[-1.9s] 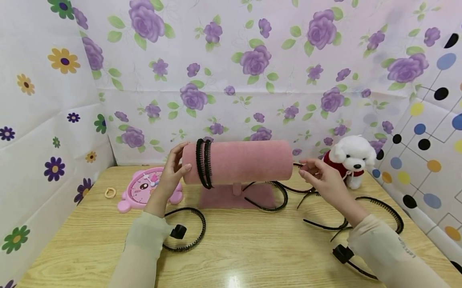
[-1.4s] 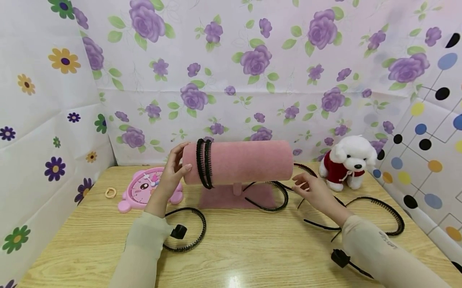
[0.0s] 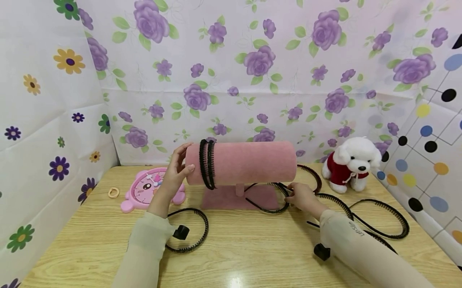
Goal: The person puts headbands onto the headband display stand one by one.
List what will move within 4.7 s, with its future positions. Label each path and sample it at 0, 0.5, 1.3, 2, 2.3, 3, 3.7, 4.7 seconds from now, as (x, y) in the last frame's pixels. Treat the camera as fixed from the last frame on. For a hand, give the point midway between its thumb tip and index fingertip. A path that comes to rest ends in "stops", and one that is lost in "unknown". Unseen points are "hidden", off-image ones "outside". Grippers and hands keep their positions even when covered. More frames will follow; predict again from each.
black toothed wavy headband: (288, 198) (291, 199) (302, 195) (319, 181) (322, 170) (311, 155) (296, 157) (288, 157)
right hand: (282, 192) (286, 192) (294, 184) (310, 173) (313, 166) (303, 152) (287, 152) (282, 154)

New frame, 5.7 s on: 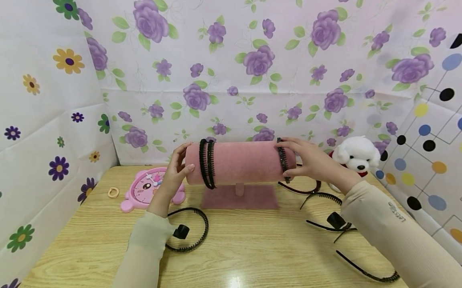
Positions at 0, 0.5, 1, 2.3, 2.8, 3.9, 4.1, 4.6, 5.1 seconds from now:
black toothed wavy headband: (284, 159) (281, 160) (276, 160) (257, 160) (250, 160) (238, 159) (236, 159) (228, 159) (224, 159)
right hand: (275, 159) (273, 158) (267, 157) (250, 156) (243, 156) (230, 151) (228, 151) (221, 151) (217, 152)

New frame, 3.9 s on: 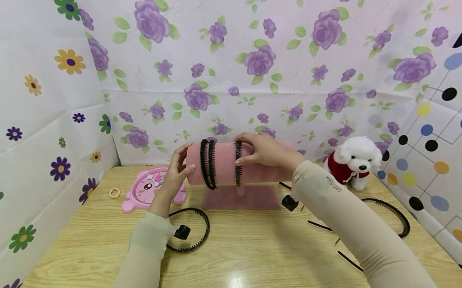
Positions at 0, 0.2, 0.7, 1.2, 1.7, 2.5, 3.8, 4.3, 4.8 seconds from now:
black toothed wavy headband: (239, 159) (237, 159) (229, 159) (225, 159) (220, 159) stops
right hand: (231, 152) (229, 152) (222, 151) (218, 152) (214, 152) (214, 150) (263, 165) (285, 170) (303, 176)

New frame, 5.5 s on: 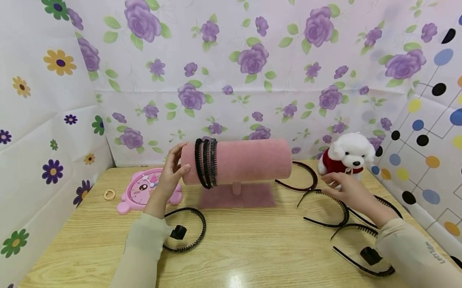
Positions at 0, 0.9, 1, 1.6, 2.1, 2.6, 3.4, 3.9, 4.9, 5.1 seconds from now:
black toothed headband: (343, 206) (343, 206) (343, 205) (345, 203) (351, 198) (351, 194) (346, 176) (333, 160) (310, 148) (307, 148)
right hand: (316, 184) (332, 196) (332, 196) (333, 196) (337, 191) (334, 185) (330, 170) (318, 155) (297, 143) (294, 142)

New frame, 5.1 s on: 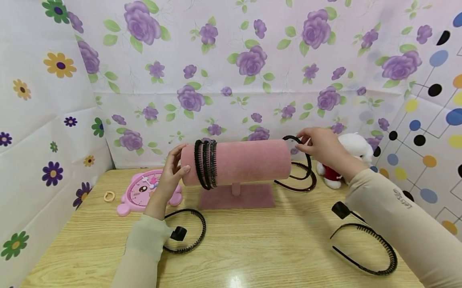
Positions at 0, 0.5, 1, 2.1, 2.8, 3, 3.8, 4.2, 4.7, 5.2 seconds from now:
black toothed headband: (305, 148) (297, 149) (290, 155) (284, 155) (281, 155) (281, 156) (277, 157) (270, 159) (264, 160) (260, 159)
right hand: (292, 142) (284, 142) (279, 145) (276, 145) (276, 158) (276, 159) (270, 157) (263, 156) (257, 156) (254, 156)

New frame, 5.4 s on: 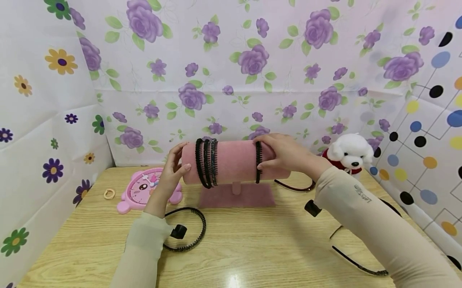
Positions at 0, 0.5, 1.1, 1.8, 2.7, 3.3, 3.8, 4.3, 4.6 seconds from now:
black toothed headband: (259, 158) (253, 159) (247, 158) (240, 158) (228, 159) (224, 159) stops
right hand: (252, 154) (246, 153) (241, 152) (234, 152) (222, 153) (217, 152) (231, 148) (258, 145) (280, 141)

